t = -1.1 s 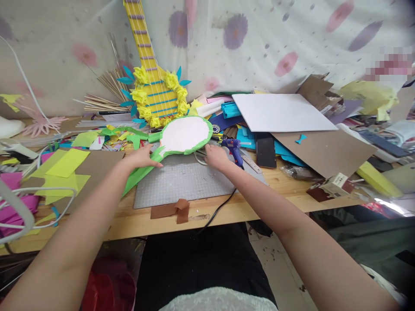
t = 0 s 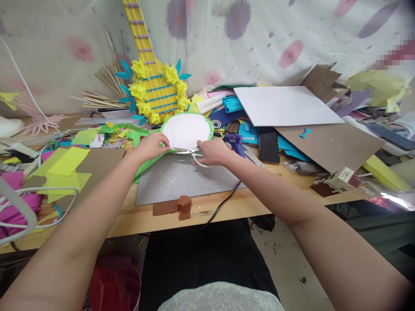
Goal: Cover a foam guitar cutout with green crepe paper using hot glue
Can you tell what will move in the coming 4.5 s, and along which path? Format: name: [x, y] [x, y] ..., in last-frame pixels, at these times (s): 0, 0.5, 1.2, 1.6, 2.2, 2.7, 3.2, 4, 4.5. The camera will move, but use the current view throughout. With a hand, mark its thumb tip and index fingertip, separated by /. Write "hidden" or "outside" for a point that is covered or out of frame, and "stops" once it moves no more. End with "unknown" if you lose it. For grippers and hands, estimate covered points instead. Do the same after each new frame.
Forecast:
white-handled scissors: [194, 153] [192, 154] [191, 153] [187, 152] [188, 151] [187, 150] [194, 142] [208, 159] [202, 159]
left hand: [171, 148]/[168, 150] [171, 147]/[168, 150] [168, 146]/[166, 149] [167, 146]/[167, 148] [166, 145]/[165, 147] [166, 144]/[166, 145] [162, 145]/[157, 149] [175, 153]/[166, 133] [174, 155]/[167, 135]
right hand: [192, 163]/[200, 148] [189, 164]/[197, 149] [189, 161]/[196, 146] [184, 157]/[191, 143] [185, 157]/[193, 144] [185, 157]/[192, 144] [194, 147]/[203, 142] [215, 166]/[211, 158] [236, 159]/[245, 163]

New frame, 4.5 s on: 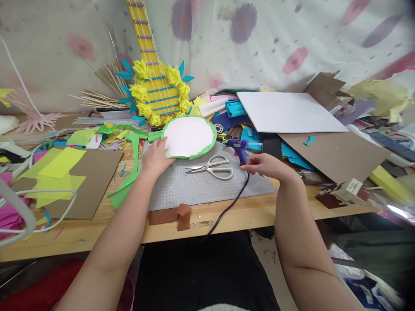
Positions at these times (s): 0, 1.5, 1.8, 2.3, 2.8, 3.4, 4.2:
white foam guitar cutout with green crepe paper: [185, 139] [187, 122] stops
blue hot glue gun: [239, 148] [204, 148] [202, 149] [198, 150] [198, 150] [199, 150] [202, 149]
right hand: [239, 166]/[248, 170] [198, 152]/[198, 153] [195, 154]/[197, 155] [192, 156]/[193, 152] [192, 156]/[193, 152] [193, 156]/[194, 151] [195, 154]/[197, 149]

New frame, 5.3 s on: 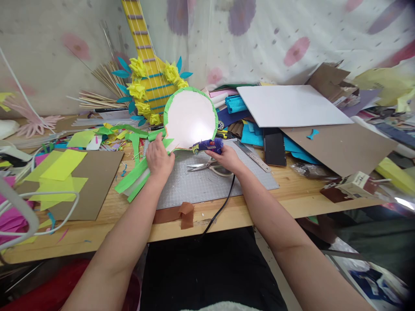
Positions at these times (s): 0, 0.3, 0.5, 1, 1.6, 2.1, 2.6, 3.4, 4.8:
white foam guitar cutout with green crepe paper: [187, 123] [186, 123] [186, 123] [186, 123] [179, 124] [188, 136] [191, 137] stops
blue hot glue gun: [211, 146] [210, 147] [208, 146] [204, 147] [241, 143] stops
left hand: [169, 152]/[162, 133] [170, 153]/[161, 133] [170, 153]/[162, 133] [170, 153]/[162, 133] [166, 151]/[153, 134] [174, 159]/[168, 144] [183, 160]/[179, 150] [184, 158]/[178, 150] [183, 156]/[179, 147]
right hand: [205, 152]/[207, 150] [204, 153]/[206, 151] [203, 153]/[205, 150] [198, 152]/[199, 148] [235, 147]/[240, 152] [240, 133]/[251, 122] [191, 157]/[195, 155] [189, 156]/[194, 152] [193, 153]/[191, 152]

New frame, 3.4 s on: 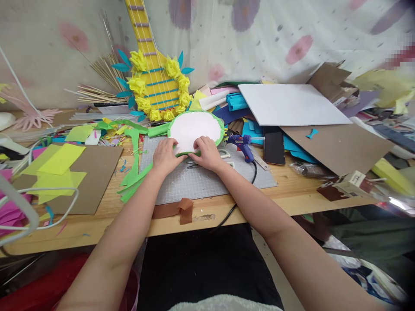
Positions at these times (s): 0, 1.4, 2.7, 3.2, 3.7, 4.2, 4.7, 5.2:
left hand: [184, 155]/[178, 146] [183, 153]/[179, 144] [175, 142]/[178, 145] [181, 154]/[175, 146] [180, 154]/[171, 144] [179, 153]/[170, 144] [178, 153]/[171, 141] [177, 152]/[170, 136]
right hand: [189, 152]/[194, 149] [193, 150]/[191, 149] [197, 142]/[193, 140] [185, 151]/[186, 146] [182, 151]/[185, 149] stops

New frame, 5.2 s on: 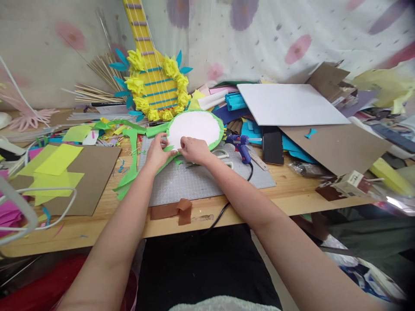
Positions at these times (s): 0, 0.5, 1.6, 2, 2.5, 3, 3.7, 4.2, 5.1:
left hand: [176, 153]/[168, 137] [175, 152]/[168, 139] [181, 154]/[172, 135] [165, 139]/[167, 138] [170, 145]/[159, 139] [165, 162]/[157, 145] [169, 157]/[162, 161] [166, 152]/[159, 149] [156, 164]/[151, 150]
right hand: [180, 149]/[182, 147] [179, 148]/[182, 144] [191, 148]/[192, 146] [207, 139]/[203, 133] [200, 142]/[200, 139] [195, 149]/[193, 149] [193, 150]/[192, 151] [195, 146]/[193, 148] [205, 138]/[200, 137]

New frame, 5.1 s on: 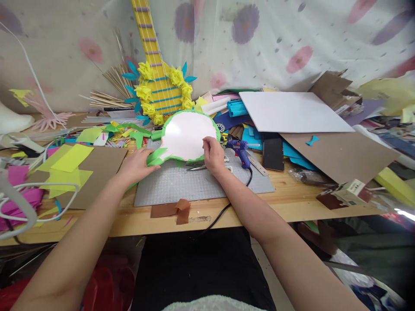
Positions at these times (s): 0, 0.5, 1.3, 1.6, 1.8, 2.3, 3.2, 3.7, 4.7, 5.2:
white foam guitar cutout with green crepe paper: [187, 138] [177, 130] [182, 138] [183, 136] [182, 135] [179, 136] stops
left hand: [159, 165]/[155, 152] [155, 161]/[146, 150] [175, 163]/[176, 143] [184, 156]/[189, 145] [184, 154]/[187, 143] [184, 155]/[185, 146] [184, 155]/[186, 146] [185, 155]/[186, 145] [184, 158]/[189, 144] [178, 155]/[183, 141]
right hand: [205, 142]/[201, 141] [192, 152]/[198, 140] [190, 158]/[192, 152] [190, 159]/[193, 149] [192, 153]/[192, 148] [191, 152]/[189, 151] [190, 154]/[190, 154] [191, 154]/[190, 155] [233, 155]/[242, 149] [230, 149]/[231, 150]

